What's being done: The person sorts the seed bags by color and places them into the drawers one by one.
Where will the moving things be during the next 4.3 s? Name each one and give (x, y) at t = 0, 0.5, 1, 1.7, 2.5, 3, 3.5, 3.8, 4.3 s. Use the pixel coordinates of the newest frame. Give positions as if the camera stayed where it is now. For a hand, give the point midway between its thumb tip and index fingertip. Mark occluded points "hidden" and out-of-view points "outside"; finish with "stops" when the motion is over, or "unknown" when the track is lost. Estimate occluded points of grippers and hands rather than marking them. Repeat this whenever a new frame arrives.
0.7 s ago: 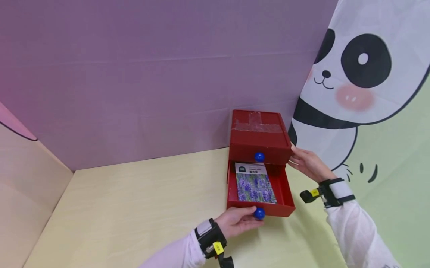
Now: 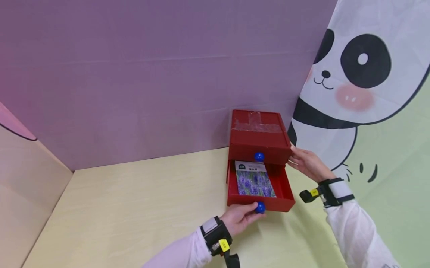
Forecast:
red drawer with blue knob: (261, 203) (259, 196) (258, 190) (257, 182) (256, 177) (256, 174) stops
left hand: (258, 204) (256, 196) (256, 190) (254, 183) (254, 177) (253, 173) (253, 169) stops

